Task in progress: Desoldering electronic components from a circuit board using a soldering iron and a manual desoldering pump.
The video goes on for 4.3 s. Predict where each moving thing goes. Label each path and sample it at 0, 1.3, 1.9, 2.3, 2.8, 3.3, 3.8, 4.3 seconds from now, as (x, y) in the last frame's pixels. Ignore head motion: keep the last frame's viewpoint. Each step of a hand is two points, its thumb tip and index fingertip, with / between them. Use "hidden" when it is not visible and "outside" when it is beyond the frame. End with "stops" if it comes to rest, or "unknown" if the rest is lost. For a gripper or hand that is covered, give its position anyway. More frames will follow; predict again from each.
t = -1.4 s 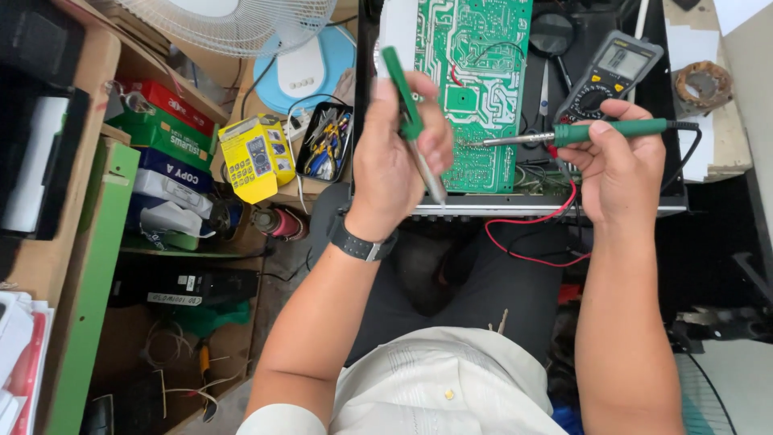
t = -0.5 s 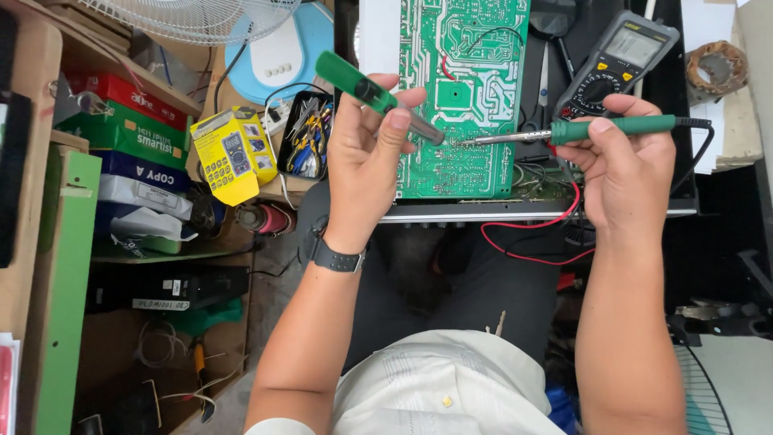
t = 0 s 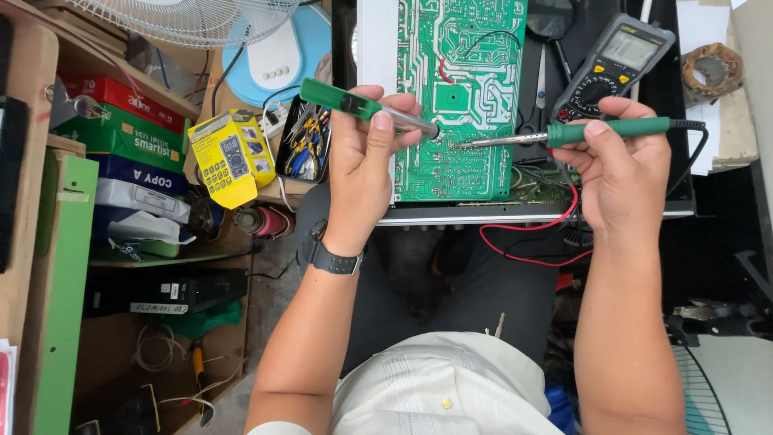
green and silver desoldering pump: (372, 111) (383, 114) (390, 116) (393, 118) (396, 120) stops
left hand: (382, 117)/(382, 96) (395, 122)/(394, 98) (403, 127)/(402, 102) (406, 129)/(404, 102) (408, 131)/(407, 105) (412, 133)/(410, 110) stops

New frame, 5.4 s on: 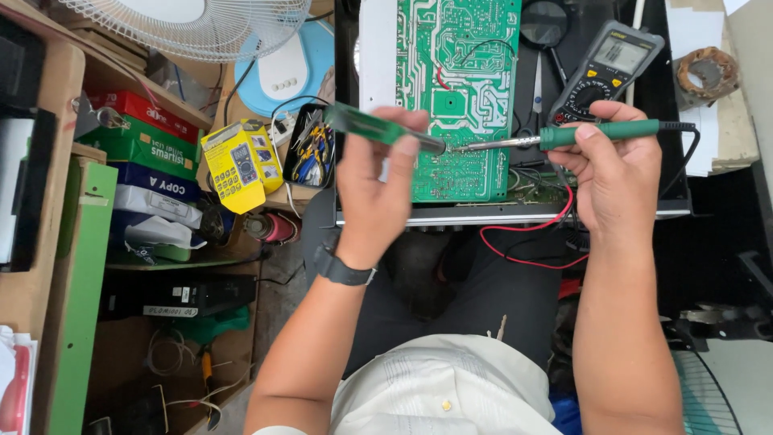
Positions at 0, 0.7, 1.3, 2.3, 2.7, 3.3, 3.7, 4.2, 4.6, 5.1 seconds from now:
green and silver desoldering pump: (390, 132) (373, 154) (412, 196) (387, 175) (373, 115) (374, 128) (379, 134) (382, 136) (375, 129) (383, 134)
green-handled soldering iron: (556, 138) (580, 142) (576, 137) (572, 137) (563, 135) (558, 137) stops
left hand: (410, 140)/(407, 116) (303, 112)/(383, 176) (398, 147)/(426, 207) (364, 138)/(413, 160) (391, 121)/(390, 86) (392, 140)/(383, 111) (391, 146)/(388, 118) (388, 149)/(393, 116) (384, 142)/(380, 108) (394, 145)/(393, 119)
right hand: (584, 127)/(594, 109) (619, 124)/(620, 105) (614, 123)/(616, 104) (608, 123)/(610, 106) (597, 121)/(603, 107) (591, 123)/(598, 109) stops

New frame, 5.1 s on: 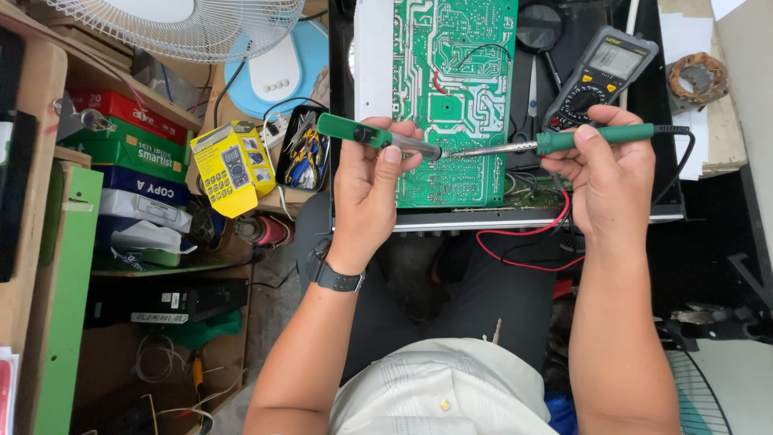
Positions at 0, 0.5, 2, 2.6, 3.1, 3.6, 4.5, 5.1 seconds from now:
green and silver desoldering pump: (382, 139) (382, 144) (389, 145) (394, 148) (397, 148) (399, 149) (396, 152) (342, 116)
green-handled soldering iron: (552, 143) (551, 143) (551, 142) (552, 143) (551, 143) (550, 144) (550, 144) (569, 141)
left hand: (393, 151)/(392, 124) (394, 152)/(392, 129) (405, 155)/(404, 135) (409, 158)/(408, 135) (412, 158)/(409, 134) (415, 159)/(413, 134) (414, 161)/(409, 134) (332, 112)/(349, 91)
right hand: (584, 129)/(592, 114) (583, 129)/(591, 115) (582, 129)/(592, 114) (582, 129)/(591, 113) (581, 129)/(591, 113) (582, 128)/(591, 113) (582, 131)/(590, 114) (605, 128)/(608, 111)

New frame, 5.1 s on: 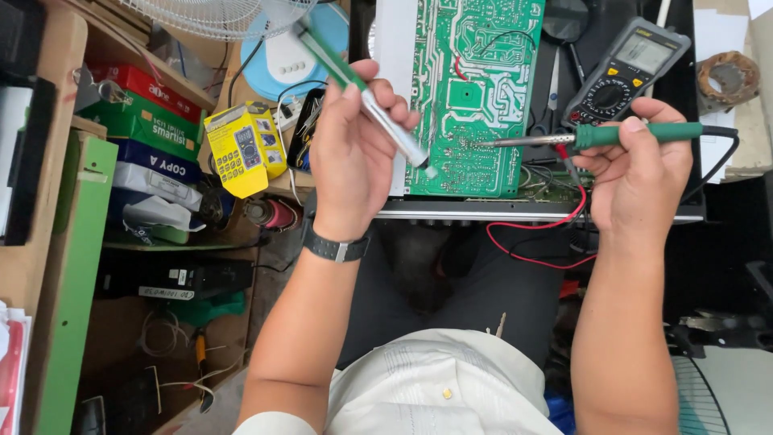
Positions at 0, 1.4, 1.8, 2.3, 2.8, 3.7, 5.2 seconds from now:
green and silver desoldering pump: (365, 97) (383, 134) (408, 92) (396, 88) (400, 88) (407, 93) (413, 96)
green-handled soldering iron: (592, 137) (583, 129) (585, 126) (575, 127) stops
left hand: (355, 92)/(373, 72) (373, 97)/(405, 107) (417, 98)/(419, 66) (402, 94)/(397, 64) (409, 100)/(410, 70) (419, 106)/(419, 74) (426, 112)/(429, 82)
right hand: (631, 124)/(636, 107) (619, 123)/(638, 94) (619, 120)/(641, 86) (609, 119)/(631, 87) stops

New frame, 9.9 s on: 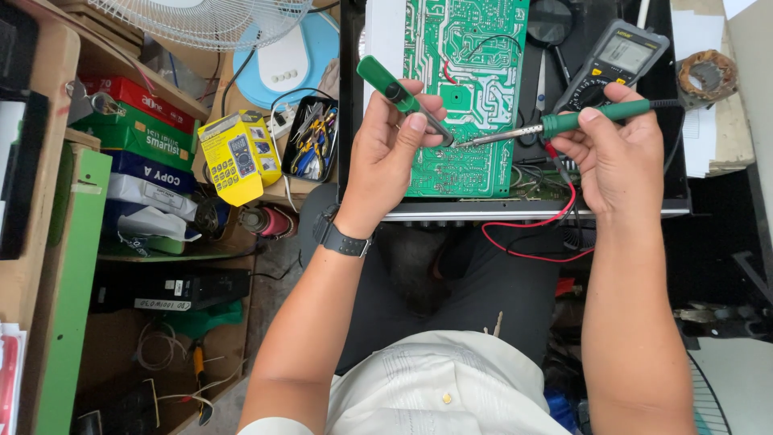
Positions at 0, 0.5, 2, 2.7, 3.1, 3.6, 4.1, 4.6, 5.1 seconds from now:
green and silver desoldering pump: (407, 104) (409, 107) (410, 128) (416, 130) (445, 147) (362, 91) (359, 106) (382, 116) (390, 111)
green-handled soldering iron: (556, 124) (557, 124) (557, 126) (557, 126) (556, 125) (578, 121) (565, 126) stops
left hand: (418, 117)/(421, 88) (424, 122)/(425, 94) (424, 141)/(421, 119) (431, 143)/(431, 120) (456, 159)/(461, 133) (371, 100)/(370, 69) (272, 70)/(366, 129) (361, 72)/(398, 101) (349, 69)/(402, 74)
right hand: (588, 112)/(607, 91) (588, 112)/(608, 90) (588, 113)/(608, 93) (588, 113)/(606, 92) (587, 114)/(607, 92) (614, 110)/(627, 87) (601, 114)/(616, 91) (601, 120)/(615, 90) (594, 118)/(608, 93)

